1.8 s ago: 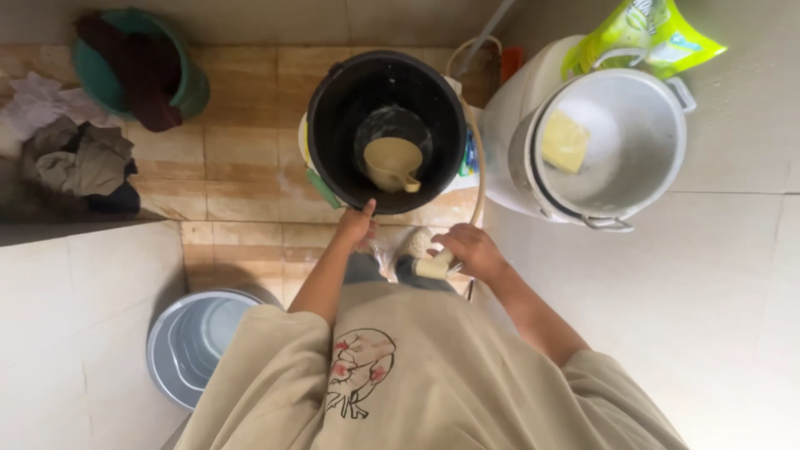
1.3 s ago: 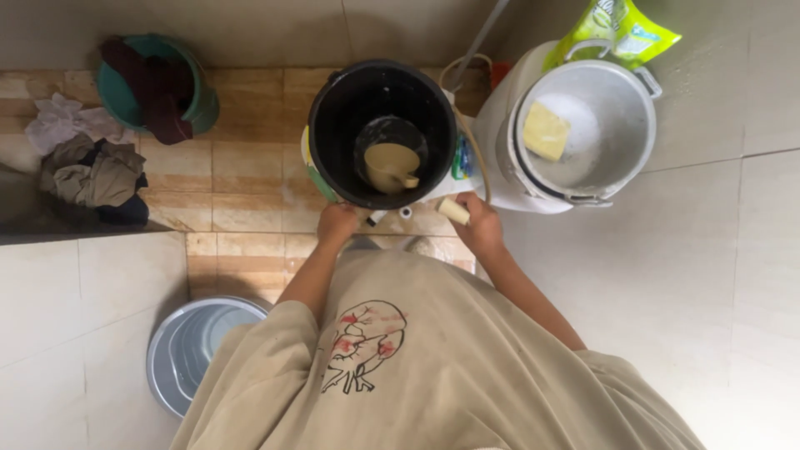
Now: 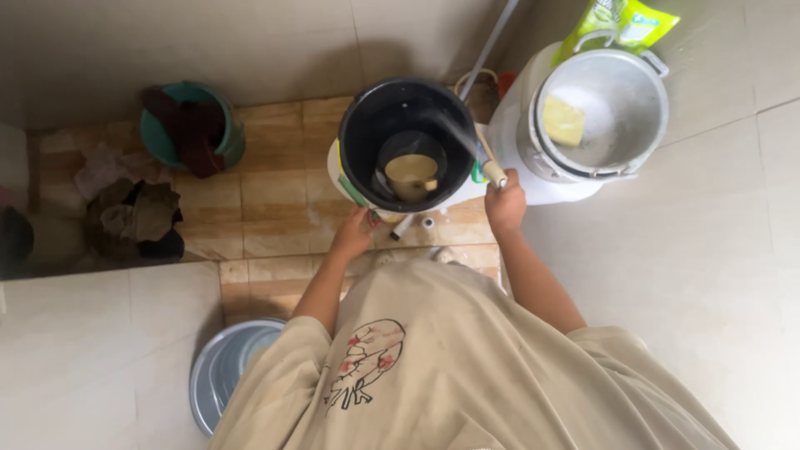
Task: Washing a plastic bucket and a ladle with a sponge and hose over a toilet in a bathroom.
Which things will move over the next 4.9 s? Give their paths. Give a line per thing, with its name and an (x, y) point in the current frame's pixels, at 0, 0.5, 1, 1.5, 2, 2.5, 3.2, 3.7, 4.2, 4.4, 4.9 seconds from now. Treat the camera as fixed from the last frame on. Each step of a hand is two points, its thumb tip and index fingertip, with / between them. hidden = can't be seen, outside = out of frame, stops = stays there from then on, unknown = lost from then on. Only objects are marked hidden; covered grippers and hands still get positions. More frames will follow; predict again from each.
cream hose spray nozzle: (494, 174) (491, 197) (490, 174) (481, 177) (470, 194) (478, 193) (491, 190) (487, 194) (499, 187) (487, 195) (480, 193)
left hand: (372, 231)/(367, 204) (359, 231)/(359, 214) (388, 216)/(371, 194) (397, 233)/(385, 203) (382, 222)/(383, 209) (389, 222)/(390, 212) stops
right hand: (492, 181)/(500, 173) (489, 198)/(496, 194) (498, 179)/(502, 171) (490, 184)/(497, 174) (483, 203)/(481, 194) (489, 200)/(488, 187) (496, 198)/(493, 188) (494, 201)/(494, 194) (506, 194)/(504, 187) (495, 203)/(492, 193) (491, 202)/(491, 195)

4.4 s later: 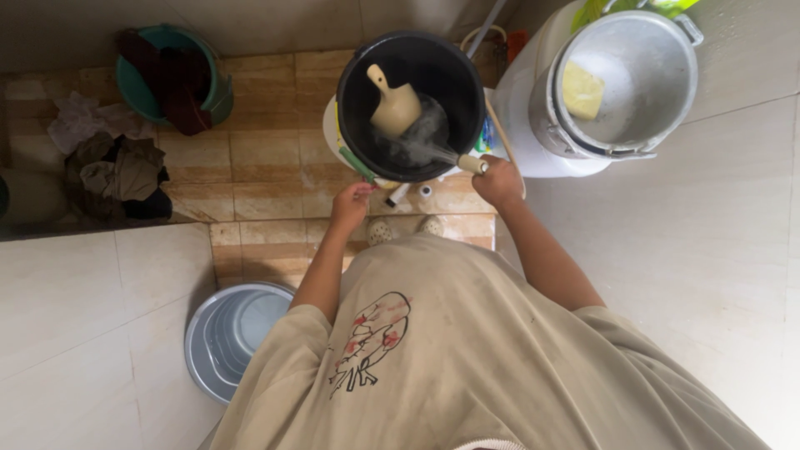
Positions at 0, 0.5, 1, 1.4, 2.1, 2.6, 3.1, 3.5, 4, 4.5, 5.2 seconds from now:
cream hose spray nozzle: (472, 164) (466, 162) (480, 154) (476, 160) (498, 147) (486, 152) (485, 159) (497, 151) (482, 152) (473, 152) (482, 152)
left hand: (366, 195)/(370, 186) (366, 193)/(369, 185) (369, 193)/(374, 185) (373, 186)/(378, 175) stops
right hand: (480, 172)/(477, 162) (476, 171)/(477, 164) (485, 162)/(484, 153) (482, 169)/(483, 160) (494, 158)/(498, 146) (485, 163)/(489, 150) (486, 171)/(488, 161) (500, 162)/(502, 155) (489, 162)/(491, 153) (482, 161)/(479, 152) (488, 160)/(486, 144)

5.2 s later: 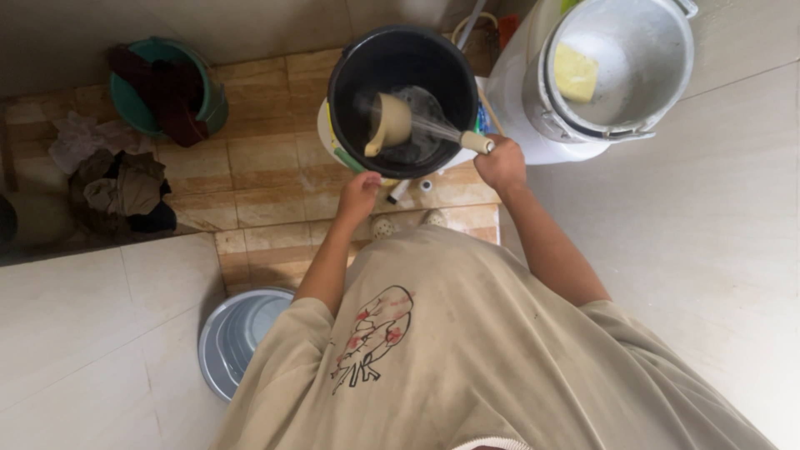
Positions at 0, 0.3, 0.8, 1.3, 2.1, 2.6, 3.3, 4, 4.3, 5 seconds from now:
black plastic bucket: (402, 103) (402, 103) (402, 103) (402, 103) (402, 103) (399, 117) (406, 132) (434, 147) (404, 107) (378, 90)
beige plastic ladle: (390, 122) (390, 122) (390, 122) (390, 122) (390, 122) (390, 122) (390, 122) (411, 111) (424, 115) (417, 110)
cream hose spray nozzle: (478, 144) (475, 158) (489, 142) (474, 147) (461, 182) (451, 184) hidden hidden hidden hidden
left hand: (374, 184)/(378, 176) (377, 185)/(380, 177) (367, 183)/(370, 178) (374, 178)/(377, 169) (380, 169)/(380, 154) (363, 148)/(345, 142) (345, 134)/(341, 118) (368, 118)/(367, 108) (381, 89)/(381, 78) (376, 109)/(368, 76)
right hand: (484, 152)/(482, 135) (483, 165)/(480, 158) (496, 150)/(493, 139) (482, 155)/(479, 146) (477, 182)/(460, 174) (461, 179)/(461, 177) (405, 119)/(414, 107) (433, 140)/(434, 107) (452, 142)/(449, 118) (450, 117)/(446, 78)

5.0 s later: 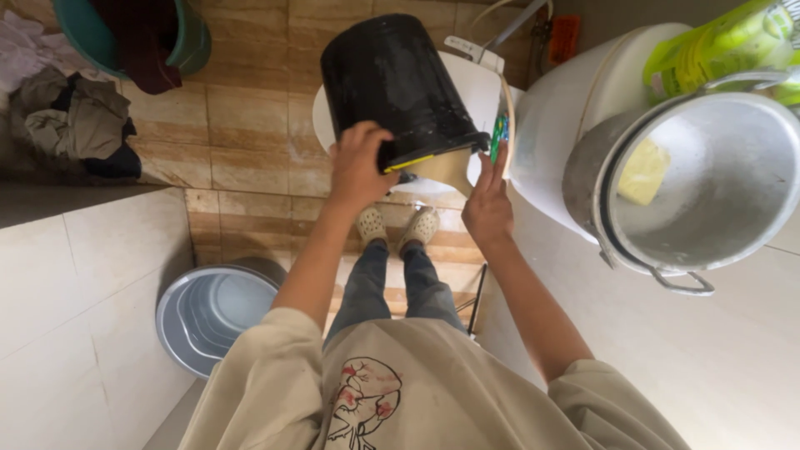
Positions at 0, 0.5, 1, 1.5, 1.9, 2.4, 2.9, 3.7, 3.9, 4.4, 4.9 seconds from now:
black plastic bucket: (398, 98) (386, 110) (399, 115) (405, 140) (407, 148) (407, 141) (432, 170) (431, 161) (429, 155) (438, 157) (438, 157)
beige plastic ladle: (444, 170) (411, 183) hidden hidden hidden hidden (463, 195) (427, 180) (428, 167) stops
yellow sponge: (642, 171) (642, 171) (642, 171) (642, 171) (642, 171) (642, 171) (642, 171) (642, 171) (642, 171) (648, 155) (647, 139)
left hand: (396, 180)/(392, 141) (395, 207)/(357, 158) (379, 178)/(382, 166) (391, 238)/(395, 229) (389, 250)/(395, 240) (396, 246)/(398, 235) (394, 219)/(391, 208) (389, 226)/(371, 230) (386, 223)/(361, 222) (356, 229)/(353, 217) (363, 245)/(362, 233)
right hand: (482, 196)/(486, 151) (454, 172)/(454, 139) (452, 173)/(468, 165) (465, 207)/(475, 213) (466, 214)/(476, 218) (461, 211)/(478, 203) (466, 230)/(519, 194) (455, 243)/(460, 225) (496, 262)/(496, 253) (622, 188)/(623, 163) (624, 168)/(638, 140)

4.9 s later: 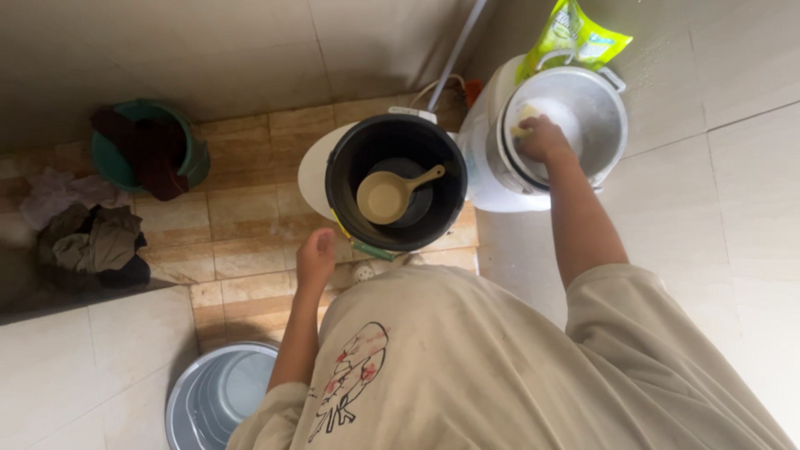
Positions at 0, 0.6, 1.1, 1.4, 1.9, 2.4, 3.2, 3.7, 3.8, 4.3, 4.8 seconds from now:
beige plastic ladle: (389, 195) (389, 195) (389, 195) (389, 195) (389, 195) (380, 182) (365, 188) (354, 166) (358, 161) (393, 190) (381, 172)
yellow sponge: (524, 120) (540, 126) (520, 127) (438, 179) (440, 195) (452, 200) (436, 183) (386, 182) (387, 179) (396, 136) (395, 170)
left hand: (332, 239)/(330, 230) (344, 236)/(344, 229) (349, 243)/(352, 232) (363, 243)/(364, 232) (393, 222)/(395, 212) (413, 182)/(420, 154) (357, 189)/(354, 187) (350, 204)/(334, 201) (354, 204)/(339, 199) (385, 214)/(369, 223) (380, 212)/(374, 220)
right hand: (516, 143)/(520, 124) (545, 142)/(550, 131) (520, 134)/(527, 122) (440, 186)/(449, 182) (440, 202)/(448, 202) (452, 209)/(457, 198) (428, 201)/(435, 183) (386, 207)/(388, 166) (376, 217)/(385, 171) (398, 157)/(394, 136) (414, 197)/(406, 176)

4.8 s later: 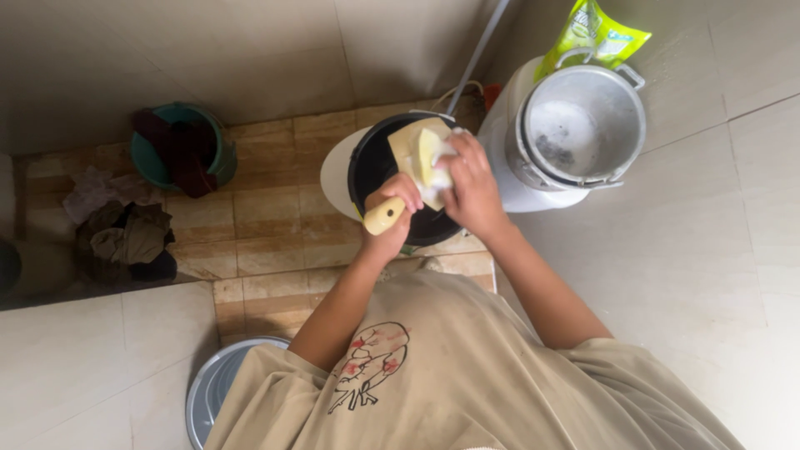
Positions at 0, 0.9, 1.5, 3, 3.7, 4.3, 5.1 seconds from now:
beige plastic ladle: (412, 162) (464, 183) (451, 191) (402, 166) (402, 158) (414, 159) (414, 142)
yellow sponge: (429, 157) (479, 118) (466, 125) (429, 139) (431, 190) (470, 113) (483, 126)
left hand: (413, 199)/(409, 206) (460, 230)/(458, 245) (466, 267)/(453, 277) (415, 235)/(403, 246) (396, 204)/(387, 212) (381, 199)/(358, 208) (385, 188)/(369, 206)
right hand: (446, 186)/(441, 163) (495, 126)/(481, 111) (483, 138)/(469, 117) (428, 168)/(428, 146) (437, 210)/(434, 199) (478, 131)/(475, 112) (477, 137)/(463, 123)

